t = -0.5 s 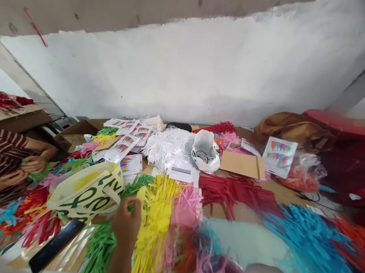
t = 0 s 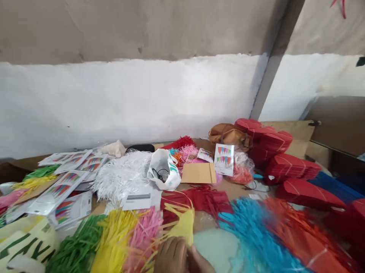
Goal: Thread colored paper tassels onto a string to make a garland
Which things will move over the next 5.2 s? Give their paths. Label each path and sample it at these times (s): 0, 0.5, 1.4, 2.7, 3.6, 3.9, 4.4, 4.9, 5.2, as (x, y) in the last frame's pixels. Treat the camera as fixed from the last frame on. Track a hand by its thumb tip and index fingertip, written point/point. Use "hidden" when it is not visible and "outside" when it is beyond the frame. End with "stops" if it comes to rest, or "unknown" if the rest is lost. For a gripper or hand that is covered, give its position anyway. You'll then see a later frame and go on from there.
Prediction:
yellow paper tassel: (158, 262) (211, 248) (209, 254) (213, 251) (208, 250) (209, 252) (208, 250) (211, 256) (210, 258)

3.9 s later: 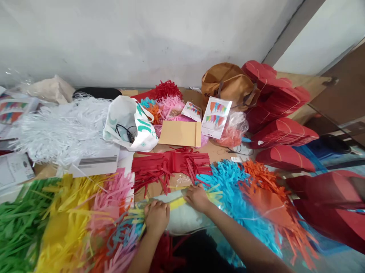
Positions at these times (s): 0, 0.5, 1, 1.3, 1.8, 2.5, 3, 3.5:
left hand: (167, 203)/(167, 209) (170, 206)/(174, 204) (169, 209)/(175, 208) (167, 214)/(171, 215) (168, 211)/(169, 214) (175, 211)/(179, 209) (172, 212)/(177, 210) (173, 207)/(174, 209)
right hand: (184, 196)/(188, 197) (181, 201)/(182, 200) (183, 203)/(183, 206) (189, 201)/(190, 203) (190, 198)/(192, 201) (184, 202)/(186, 205) (188, 201)/(189, 203) (189, 201)/(192, 201)

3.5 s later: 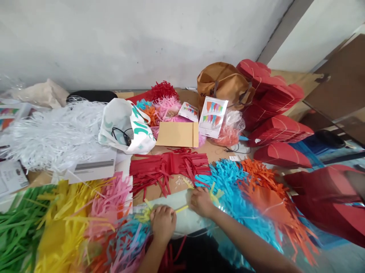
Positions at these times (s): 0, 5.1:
yellow paper tassel: (181, 209) outside
right hand: (190, 205)/(192, 204) outside

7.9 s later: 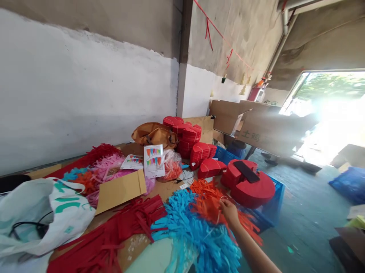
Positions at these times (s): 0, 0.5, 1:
white string: (220, 213) outside outside
right hand: (216, 198)/(215, 204) outside outside

